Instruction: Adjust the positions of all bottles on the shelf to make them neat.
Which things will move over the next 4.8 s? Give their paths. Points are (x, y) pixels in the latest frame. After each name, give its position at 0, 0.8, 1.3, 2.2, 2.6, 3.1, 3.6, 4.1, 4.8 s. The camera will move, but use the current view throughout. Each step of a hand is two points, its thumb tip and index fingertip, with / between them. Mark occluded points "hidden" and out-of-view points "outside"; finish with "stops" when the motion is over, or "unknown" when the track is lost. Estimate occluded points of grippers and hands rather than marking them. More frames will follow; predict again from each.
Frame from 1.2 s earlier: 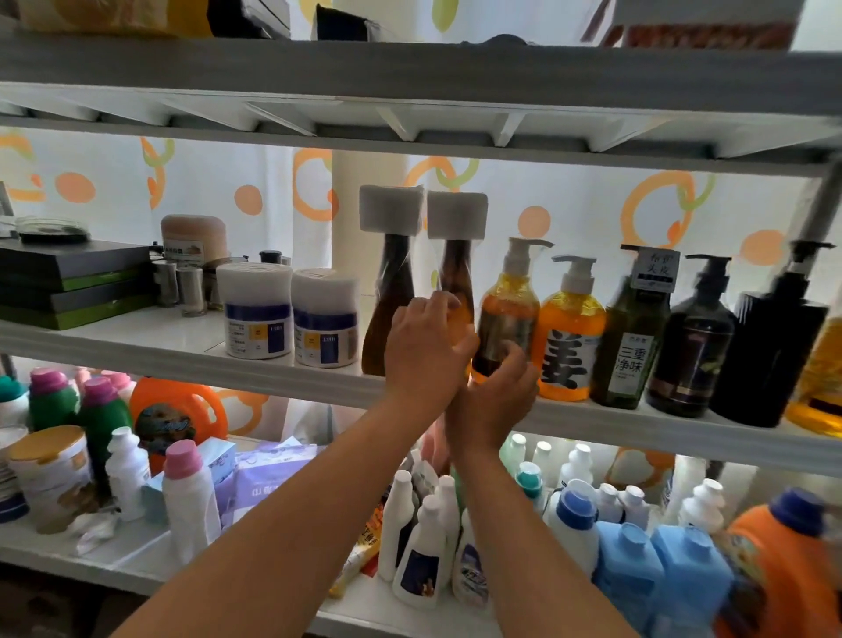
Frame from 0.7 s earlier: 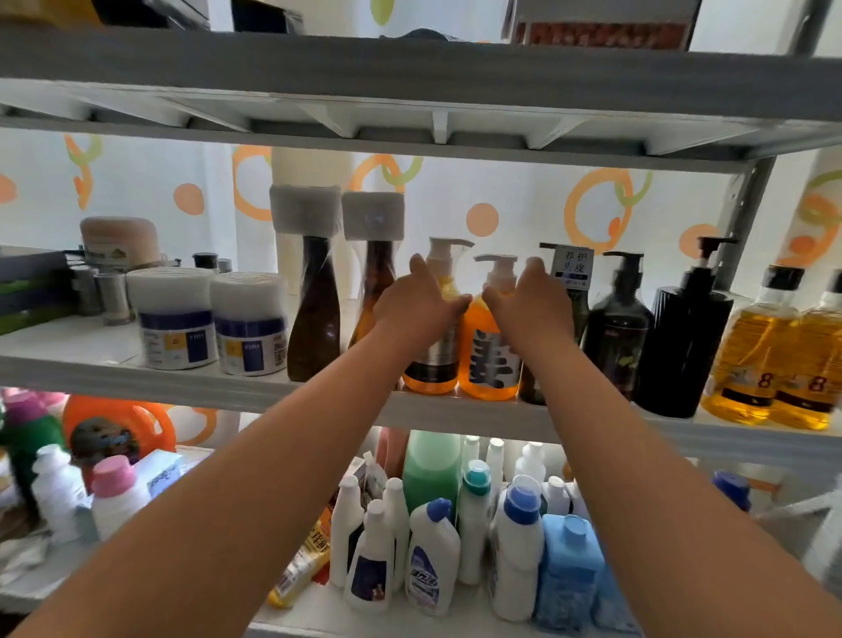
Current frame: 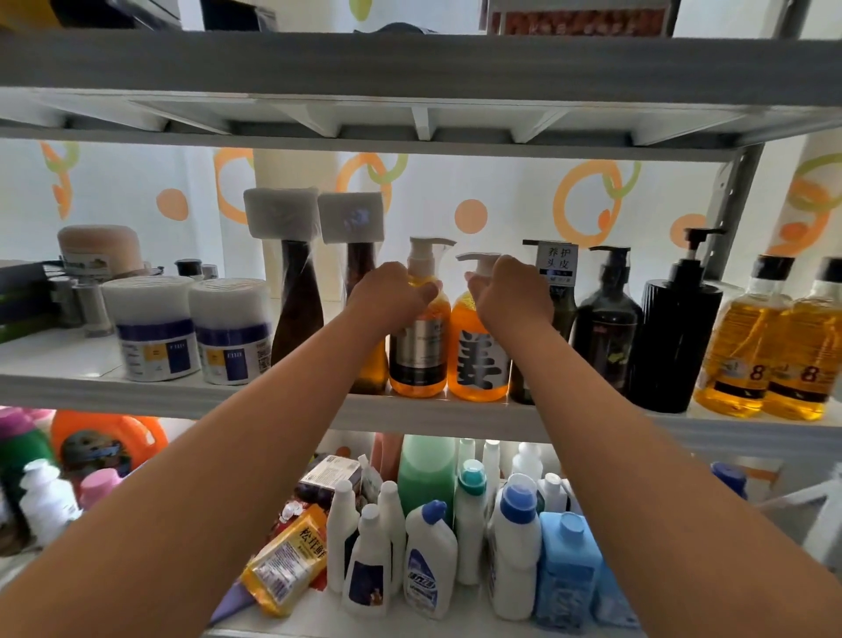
left hand: (440, 278)/(412, 285) (580, 298)/(540, 283) (571, 303)/(541, 295) (575, 298)/(536, 287) (653, 289)/(630, 277) (667, 308)/(649, 286) (673, 305)/(658, 290) (775, 315)/(756, 292) (796, 352)/(775, 297)
right hand: (476, 264)/(491, 274) (586, 313)/(630, 287) (569, 311)/(630, 280) (592, 266)/(618, 277) (663, 282)/(719, 259) (647, 297)/(669, 281) (652, 299)/(672, 279) (821, 292)/outside (754, 384)/(801, 362)

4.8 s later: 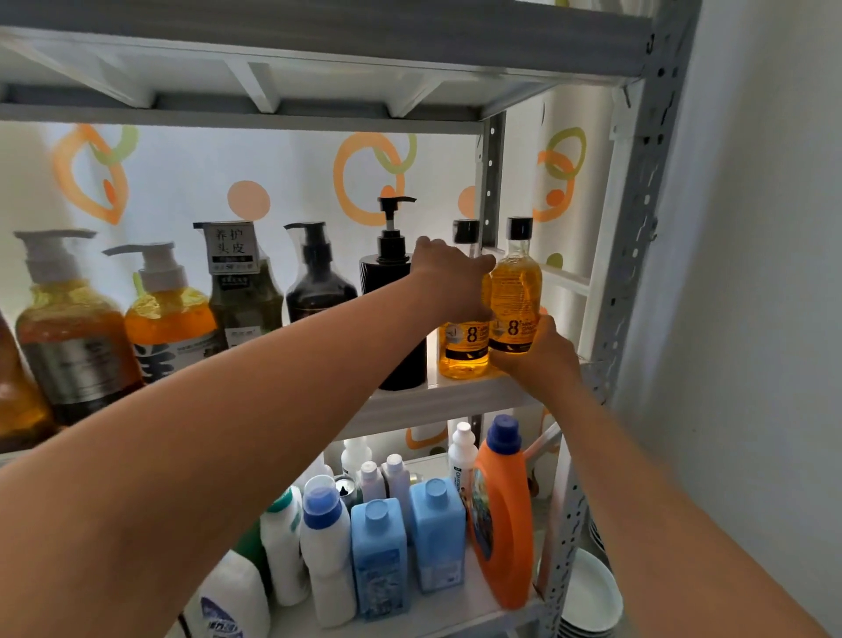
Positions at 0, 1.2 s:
left hand: (497, 310)/(485, 259) (487, 262)/(478, 243)
right hand: (482, 344)/(520, 317) (484, 330)/(540, 291)

